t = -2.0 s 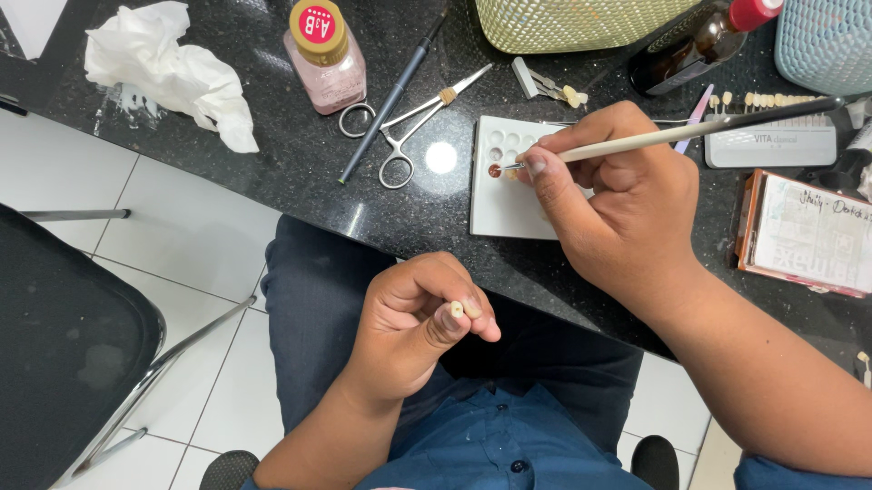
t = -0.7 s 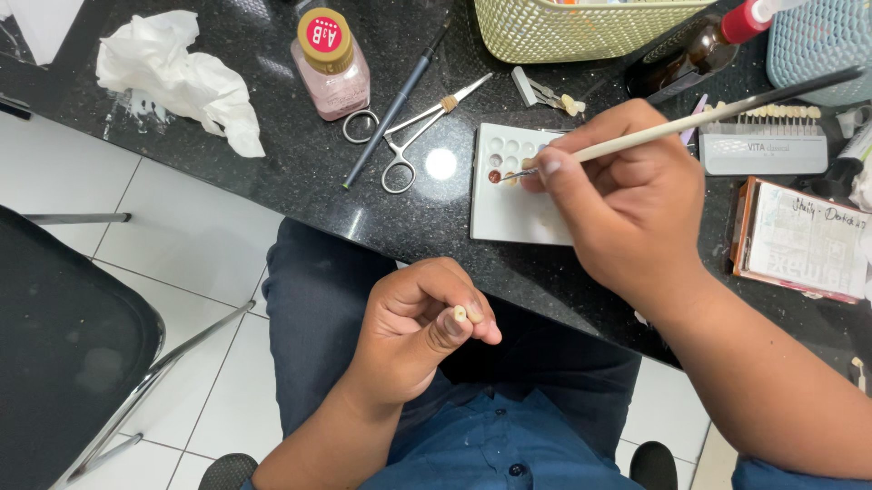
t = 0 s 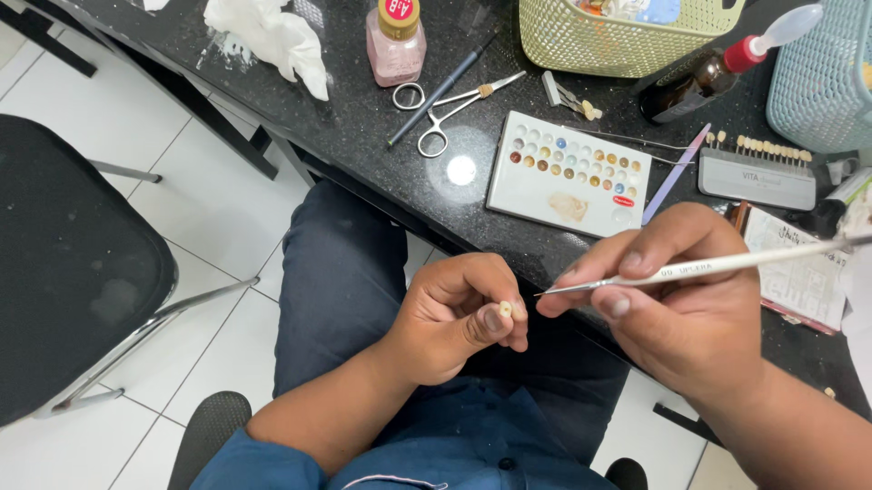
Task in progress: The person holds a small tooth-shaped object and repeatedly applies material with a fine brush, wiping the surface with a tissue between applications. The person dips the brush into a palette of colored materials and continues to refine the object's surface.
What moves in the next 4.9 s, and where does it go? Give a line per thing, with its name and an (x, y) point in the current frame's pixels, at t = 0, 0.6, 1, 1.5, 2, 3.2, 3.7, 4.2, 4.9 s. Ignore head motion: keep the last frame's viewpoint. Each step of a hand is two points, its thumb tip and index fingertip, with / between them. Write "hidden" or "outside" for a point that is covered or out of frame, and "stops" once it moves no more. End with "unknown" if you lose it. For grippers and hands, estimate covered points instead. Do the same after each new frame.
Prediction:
small ivory tooth crown: (504, 309) (526, 333) (525, 340) (525, 347) (527, 339) stops
fine white-handled brush: (708, 265) (701, 398) (683, 409) (671, 417) (654, 417) (642, 406) stops
left hand: (501, 317)/(510, 316) (529, 335)/(527, 331) (530, 342)/(524, 335) (527, 348)/(521, 338) (524, 342)/(526, 339) stops
right hand: (614, 292)/(644, 277) (591, 386)/(616, 355) (587, 394)/(618, 364) (586, 406)/(616, 379) (588, 420)/(606, 382) (586, 426)/(607, 380) (577, 415)/(612, 380) (579, 412)/(614, 378) (584, 411)/(616, 381)

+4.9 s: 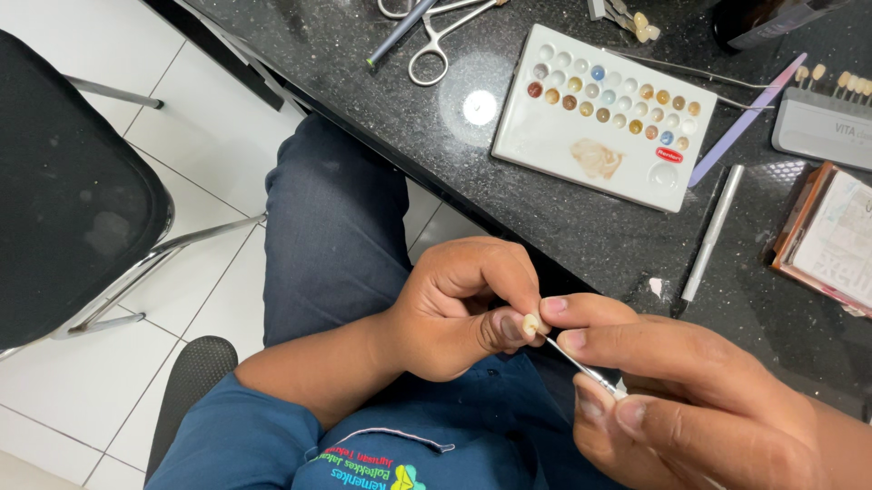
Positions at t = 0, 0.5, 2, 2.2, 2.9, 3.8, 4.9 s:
small ivory tooth crown: (530, 325) (531, 325) (528, 340) (528, 343) (530, 343) (529, 344) (535, 321)
fine white-handled brush: (654, 427) (655, 426) (698, 427) (696, 429) (695, 432) (689, 431) (679, 424)
right hand: (581, 411)/(626, 391) (580, 406)/(633, 385) (600, 386)/(649, 375) (592, 392)/(644, 378) (589, 393)/(641, 372) (581, 393)/(645, 375) (589, 395)/(642, 371)

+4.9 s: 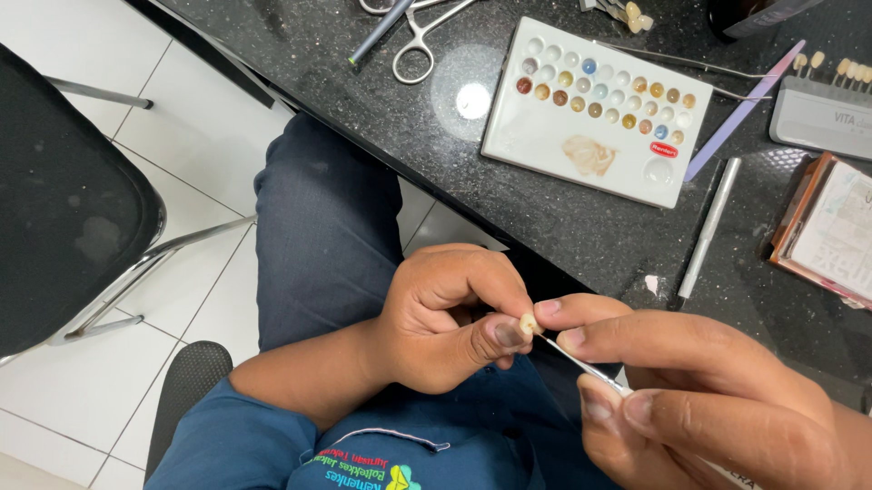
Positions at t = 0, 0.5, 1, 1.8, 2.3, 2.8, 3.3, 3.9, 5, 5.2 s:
small ivory tooth crown: (527, 325) (529, 327) (530, 326) (531, 328) (530, 322) (532, 318) (532, 320) (531, 314) (461, 231) (456, 207)
fine white-handled brush: (674, 433) (672, 434) (672, 433) (675, 434) (697, 426) (690, 427) (685, 428) (690, 426) (799, 179) (750, 173)
left hand: (515, 330)/(520, 327) (518, 334)/(520, 328) (518, 334)/(521, 329) (519, 337)/(517, 334) (515, 328)/(523, 327) (514, 324)/(521, 326) (517, 324)/(524, 327) (513, 317)/(521, 324) (464, 244)/(469, 227) (461, 224)/(466, 209)
right hand: (583, 402)/(635, 379) (584, 408)/(632, 388) (584, 404)/(634, 385) (583, 399)/(638, 379) (591, 391)/(641, 372) (592, 395)/(638, 368) (586, 399)/(638, 372) (593, 392)/(643, 370) (652, 114)/(703, 108) (586, 112)/(612, 102)

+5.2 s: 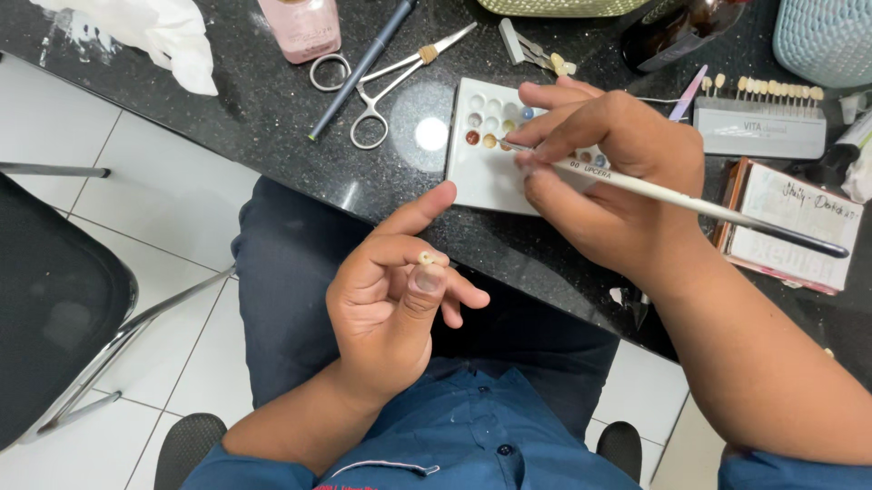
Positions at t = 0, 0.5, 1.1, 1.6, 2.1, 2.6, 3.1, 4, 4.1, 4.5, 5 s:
small ivory tooth crown: (426, 257) (442, 239) (443, 236) (441, 247) (486, 326) (483, 358) (483, 370) (487, 375) stops
fine white-handled brush: (674, 199) (619, 206) (612, 207) (656, 232) (675, 316) (670, 418) (634, 440) (621, 439) stops
left hand: (433, 273)/(436, 257) (439, 250)/(443, 245) (441, 250)/(445, 245) (440, 260)/(448, 256) (486, 320)/(480, 311) (483, 345)/(487, 340) (486, 363)/(490, 356) (487, 367)/(491, 360) stops
right hand: (529, 158)/(550, 150) (510, 167)/(521, 154) (503, 171)/(514, 159) (537, 204)/(573, 186) (582, 322)/(612, 294) (566, 399)/(603, 377) (542, 406)/(579, 391) (544, 414)/(583, 405) (545, 418)/(581, 401) (553, 433)/(579, 403) (550, 420)/(584, 398)

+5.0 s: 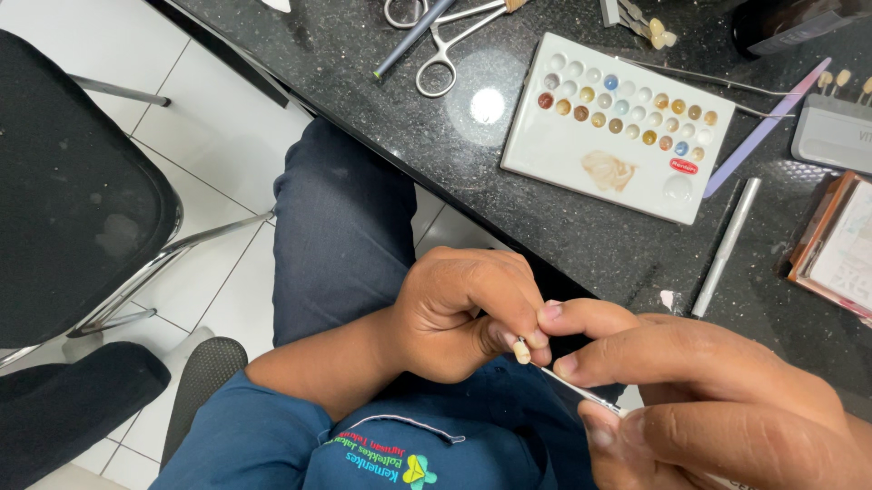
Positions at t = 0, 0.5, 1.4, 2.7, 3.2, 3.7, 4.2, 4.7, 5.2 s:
small ivory tooth crown: (522, 353) (522, 354) (513, 322) outside outside outside outside (376, 434) (478, 416)
fine white-handled brush: (668, 442) (666, 442) (785, 387) hidden hidden (816, 357) stops
left hand: (524, 348)/(526, 337) (524, 351)/(526, 340) (517, 321)/(519, 313) outside outside outside outside (382, 445)/(398, 437) (480, 429)/(487, 421)
right hand: (583, 409)/(630, 393) (581, 423)/(621, 397) (692, 352)/(741, 346) unknown

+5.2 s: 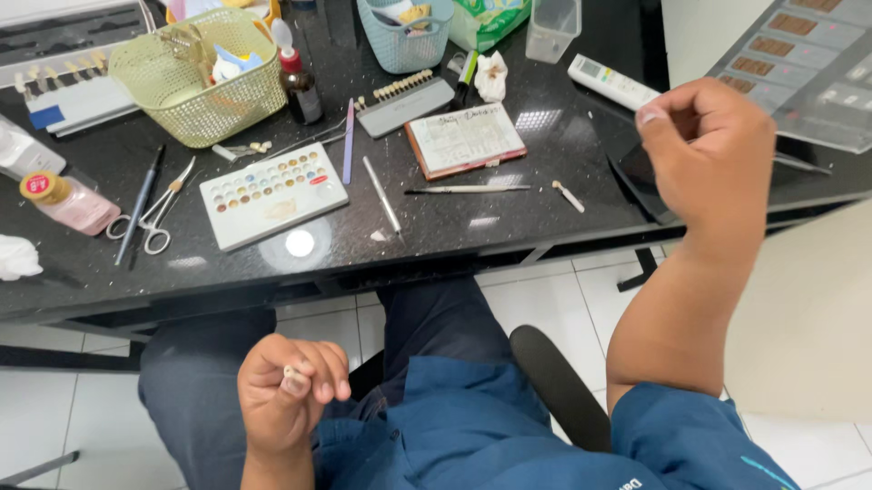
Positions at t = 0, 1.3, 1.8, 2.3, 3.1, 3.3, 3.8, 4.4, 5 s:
small ivory tooth crown: (290, 373) (297, 379) (272, 466) (327, 477) (327, 471) (332, 472) (332, 464) (325, 443) (280, 420)
folded white tissue: hidden hidden (440, 377) (309, 456) (273, 477) (279, 467) (288, 451) (331, 408) (620, 73)
left hand: (296, 378)/(305, 373) (297, 388)/(306, 384) (269, 486)/(280, 472) outside/(326, 476) outside/(326, 477) outside/(329, 476) (327, 482)/(325, 469) (319, 463)/(323, 446) (280, 432)/(283, 425)

